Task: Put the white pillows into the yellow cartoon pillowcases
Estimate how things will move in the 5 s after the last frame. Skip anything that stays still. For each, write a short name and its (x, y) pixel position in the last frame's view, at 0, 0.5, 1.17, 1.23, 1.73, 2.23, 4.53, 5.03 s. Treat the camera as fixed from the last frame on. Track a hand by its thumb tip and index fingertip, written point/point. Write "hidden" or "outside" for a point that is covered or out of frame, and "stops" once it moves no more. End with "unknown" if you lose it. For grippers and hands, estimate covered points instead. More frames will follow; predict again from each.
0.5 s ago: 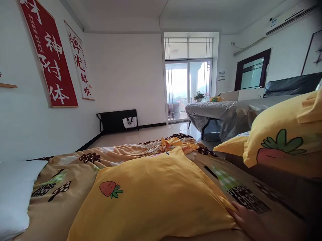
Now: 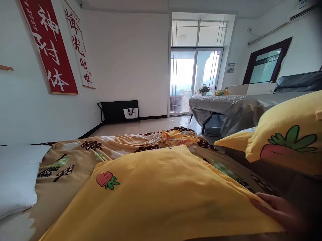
pillow in yellow cartoon pillowcase: (156, 194) (153, 196) (155, 191) (155, 191) (157, 189) (152, 185) hidden (115, 171)
right hand: (246, 195)/(247, 198) (201, 179)/(198, 169) (191, 169)/(193, 164) (194, 171)/(195, 166) (183, 160)/(180, 151) (150, 161)/(150, 158) unknown

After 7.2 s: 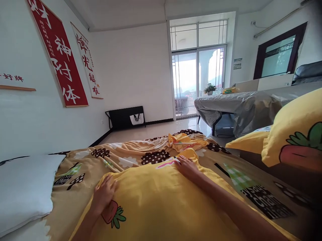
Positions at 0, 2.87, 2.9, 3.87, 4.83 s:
empty yellow cartoon pillowcase: (186, 141) (186, 141) (186, 141) (186, 141) (174, 159)
left hand: (116, 182)/(116, 176) (171, 156)/(172, 160) (170, 157)/(171, 161) (122, 197)/(122, 189) (124, 197)/(127, 189)

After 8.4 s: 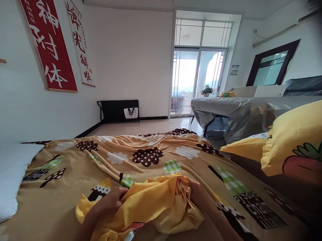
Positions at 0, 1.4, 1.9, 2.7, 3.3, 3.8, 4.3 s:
empty yellow cartoon pillowcase: (148, 204) (141, 201) (142, 201) (139, 193) (139, 196) (154, 199) (150, 198)
left hand: (129, 206)/(132, 204) (105, 176)/(107, 163) (114, 185)/(117, 183) (107, 173)/(106, 175) (109, 188)/(106, 189) (120, 219)/(125, 210) (95, 202)/(98, 201)
right hand: (184, 186)/(180, 186) (181, 189)/(179, 186) (188, 191)/(190, 195) (211, 170)/(211, 171) (207, 172)/(204, 169) (222, 176)/(220, 169) (220, 173)/(219, 173)

